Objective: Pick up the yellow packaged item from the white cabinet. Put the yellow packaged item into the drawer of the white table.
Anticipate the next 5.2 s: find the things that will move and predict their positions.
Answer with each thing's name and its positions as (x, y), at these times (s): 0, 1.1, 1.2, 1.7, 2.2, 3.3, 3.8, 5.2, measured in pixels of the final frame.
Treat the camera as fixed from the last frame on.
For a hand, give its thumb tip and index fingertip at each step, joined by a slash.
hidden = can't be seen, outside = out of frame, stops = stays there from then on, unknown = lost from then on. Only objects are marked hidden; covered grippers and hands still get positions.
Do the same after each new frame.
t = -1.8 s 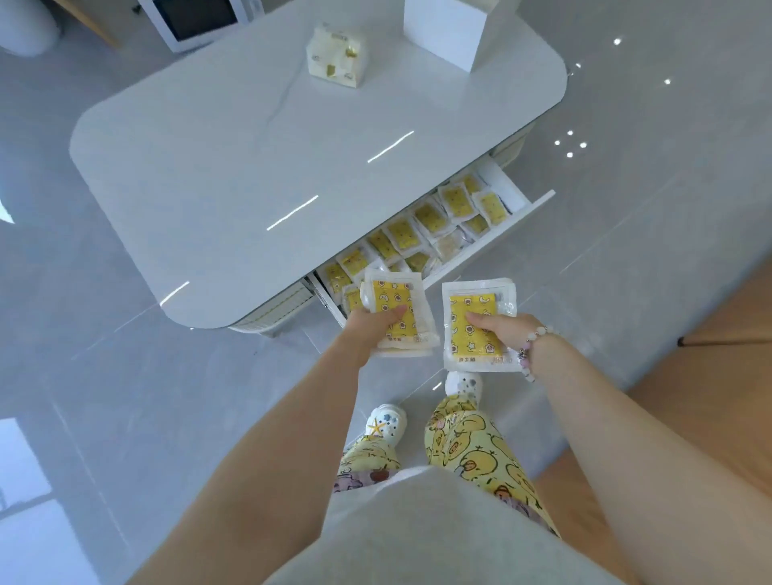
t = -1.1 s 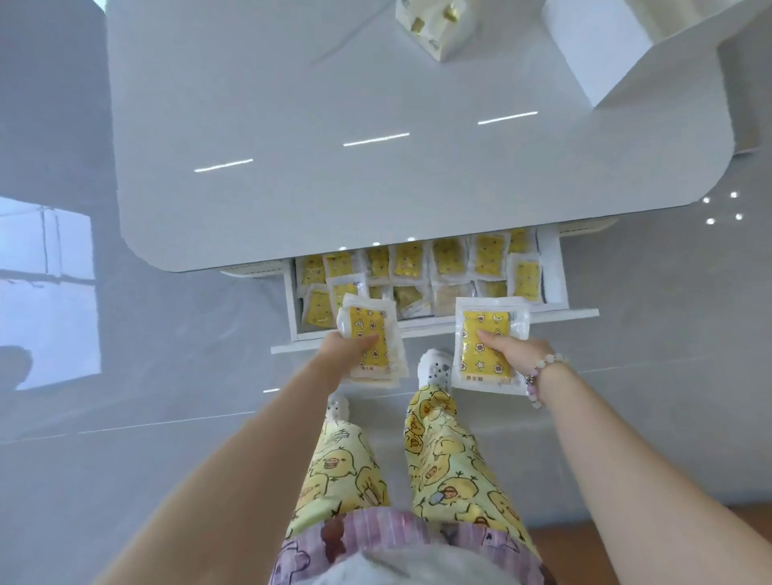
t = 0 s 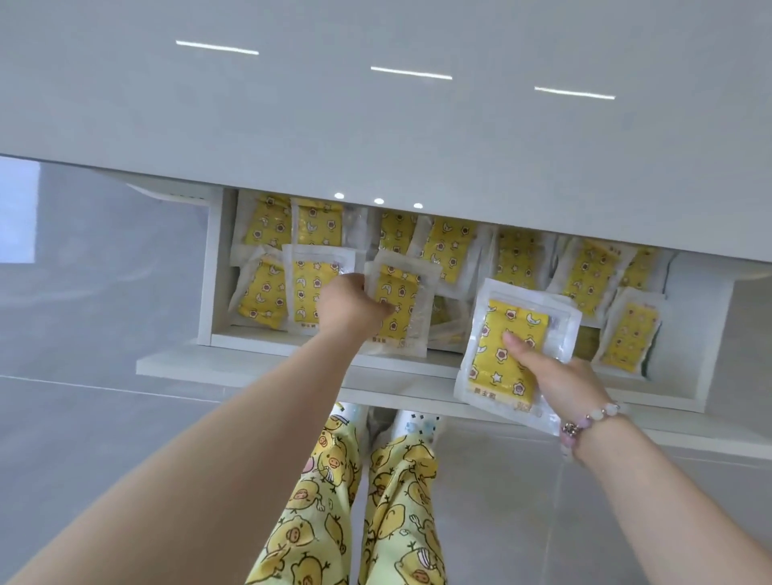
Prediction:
yellow packet bunch in clear wrappers: (515, 352) (475, 338) (483, 341) (489, 325) (453, 306) hidden hidden hidden
left hand: (391, 300)/(376, 304) (395, 280)/(392, 279) (424, 261)/(418, 282) (476, 337)/(452, 313) (429, 317)/(414, 297) unknown
right hand: (505, 325)/(519, 364) (463, 312)/(491, 337) (472, 315)/(486, 335) (500, 308)/(495, 339) (529, 329)/(509, 356) unknown

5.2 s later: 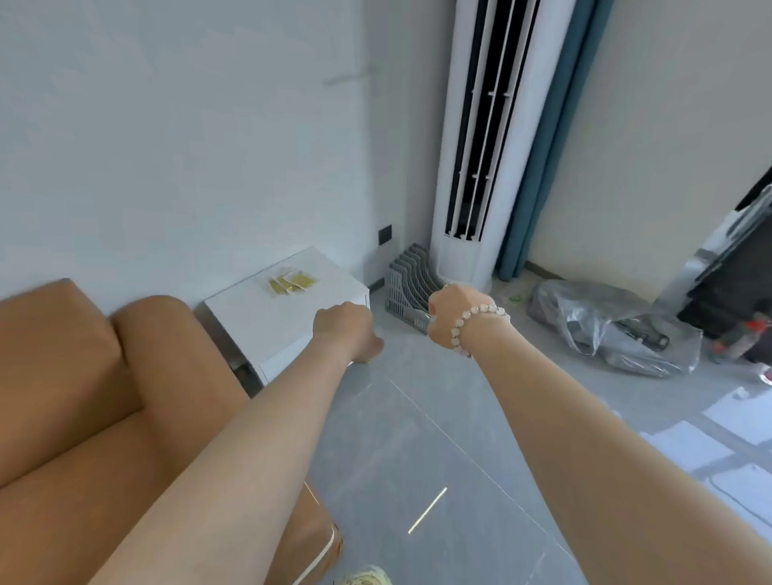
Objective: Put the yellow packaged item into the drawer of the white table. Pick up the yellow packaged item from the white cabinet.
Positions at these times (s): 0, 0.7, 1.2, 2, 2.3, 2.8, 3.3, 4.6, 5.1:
yellow packet in clear wrapper: (303, 281) (303, 281) (303, 281) (303, 281) (303, 281) (302, 281) (313, 264) (333, 276) (330, 272)
yellow packet in clear wrapper: (289, 283) (289, 283) (289, 283) (289, 283) (289, 283) (289, 283) (289, 283) (293, 283) (299, 262)
left hand: (368, 335)/(360, 339) (306, 247)/(305, 248) (279, 241)/(279, 247) (291, 272)/(281, 279) (302, 275)/(288, 290) (302, 283)/(292, 290) (314, 263)/(309, 266) (294, 281)/(276, 285) (296, 256)/(296, 260)
right hand: (446, 319)/(442, 324) (353, 226)/(352, 231) (329, 220)/(330, 225) (345, 249)/(344, 253) (345, 268)/(340, 268) (334, 272)/(330, 271) (307, 247)/(312, 268) (326, 277)/(325, 278) (325, 264)/(319, 271)

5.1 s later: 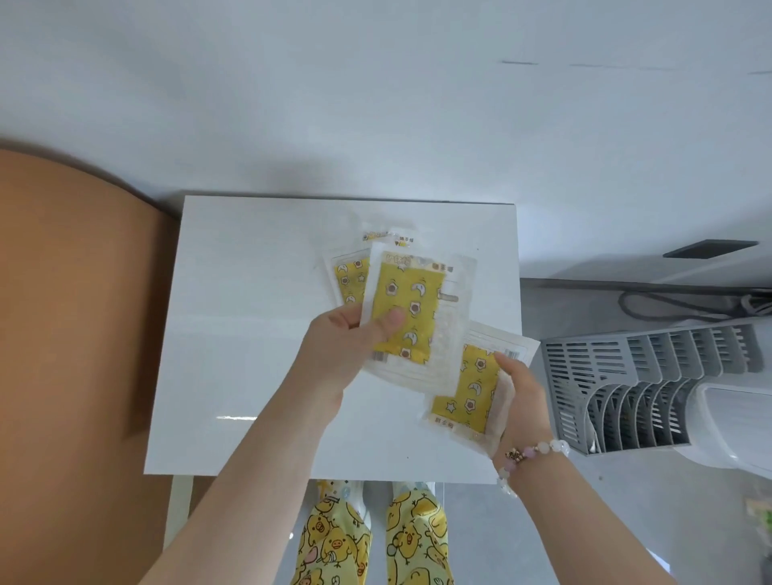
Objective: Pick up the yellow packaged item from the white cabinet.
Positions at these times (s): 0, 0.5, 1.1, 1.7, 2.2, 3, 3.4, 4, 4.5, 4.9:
yellow packet in clear wrapper: (413, 316) (445, 373) (440, 380) (491, 390) (489, 384) hidden hidden hidden hidden (444, 371)
yellow packet in clear wrapper: (352, 277) (352, 277) (352, 277) (370, 287) (340, 297) (465, 377) (465, 387) (454, 395) (430, 360) (353, 346)
yellow packet in clear wrapper: (388, 236) (388, 236) (388, 236) (388, 236) (388, 236) (388, 236) (389, 267) (372, 301) (388, 334) (363, 411)
left hand: (409, 314)/(410, 305) (440, 372)/(432, 359) (437, 387)/(411, 320) (379, 292)/(325, 291) (337, 291)/(329, 291) (454, 391)/(434, 364) (398, 259)/(339, 239) (356, 296)/(354, 249) (451, 384)/(421, 346) (353, 341)/(353, 343)
right hand: (486, 350)/(456, 346) (468, 331)/(416, 330) (416, 371)/(414, 364) (467, 372)/(467, 371) (472, 371)/(465, 365) (447, 363)/(431, 361) (455, 371)/(445, 366) (443, 379)/(434, 376) (453, 330)/(425, 342) (419, 359)/(414, 358)

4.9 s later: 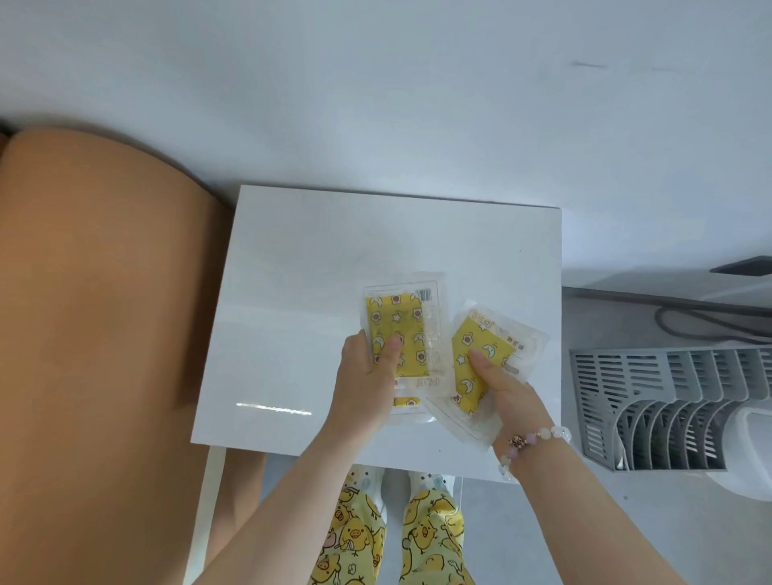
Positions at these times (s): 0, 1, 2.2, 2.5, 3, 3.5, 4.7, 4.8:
yellow packet in clear wrapper: (485, 367) outside hidden hidden hidden hidden hidden outside
yellow packet in clear wrapper: (403, 334) outside hidden hidden hidden hidden outside outside
left hand: (396, 331)/(398, 333) outside unknown
right hand: (460, 353)/(454, 353) outside unknown

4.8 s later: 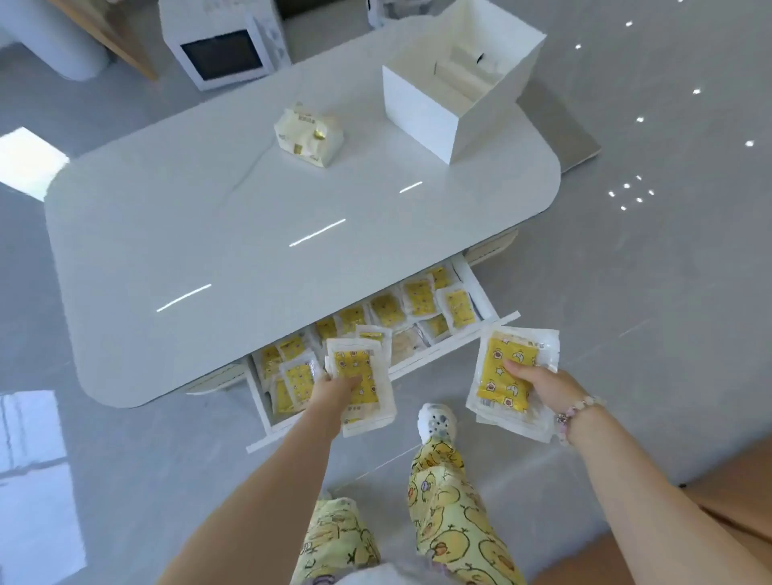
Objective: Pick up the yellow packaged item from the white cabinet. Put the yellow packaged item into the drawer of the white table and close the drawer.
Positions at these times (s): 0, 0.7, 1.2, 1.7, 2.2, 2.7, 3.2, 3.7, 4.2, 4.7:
yellow packet in clear wrapper: (513, 374) (453, 331) (450, 319) (447, 324) (447, 326) (438, 319) (420, 313) (424, 319) (418, 317) (409, 318)
yellow packet in clear wrapper: (358, 380) (381, 326) (402, 326) (402, 331) (403, 332) (393, 324) stops
left hand: (363, 380)/(354, 372) (382, 324)/(363, 332) (402, 327)/(393, 333) (405, 332)/(393, 340) (399, 341)/(375, 330) (440, 317)/(434, 319) (417, 316)/(408, 315) (420, 325)/(409, 326) (407, 315)/(389, 318) (337, 397)/(352, 405)
right hand: (495, 359)/(496, 370) (444, 327)/(445, 331) (439, 315)/(442, 320) (437, 320)/(439, 324) (433, 321)/(440, 329) (424, 313)/(430, 323) (442, 317)/(442, 319) (470, 335)/(469, 332) (472, 337)/(471, 336) (417, 347)/(418, 350)

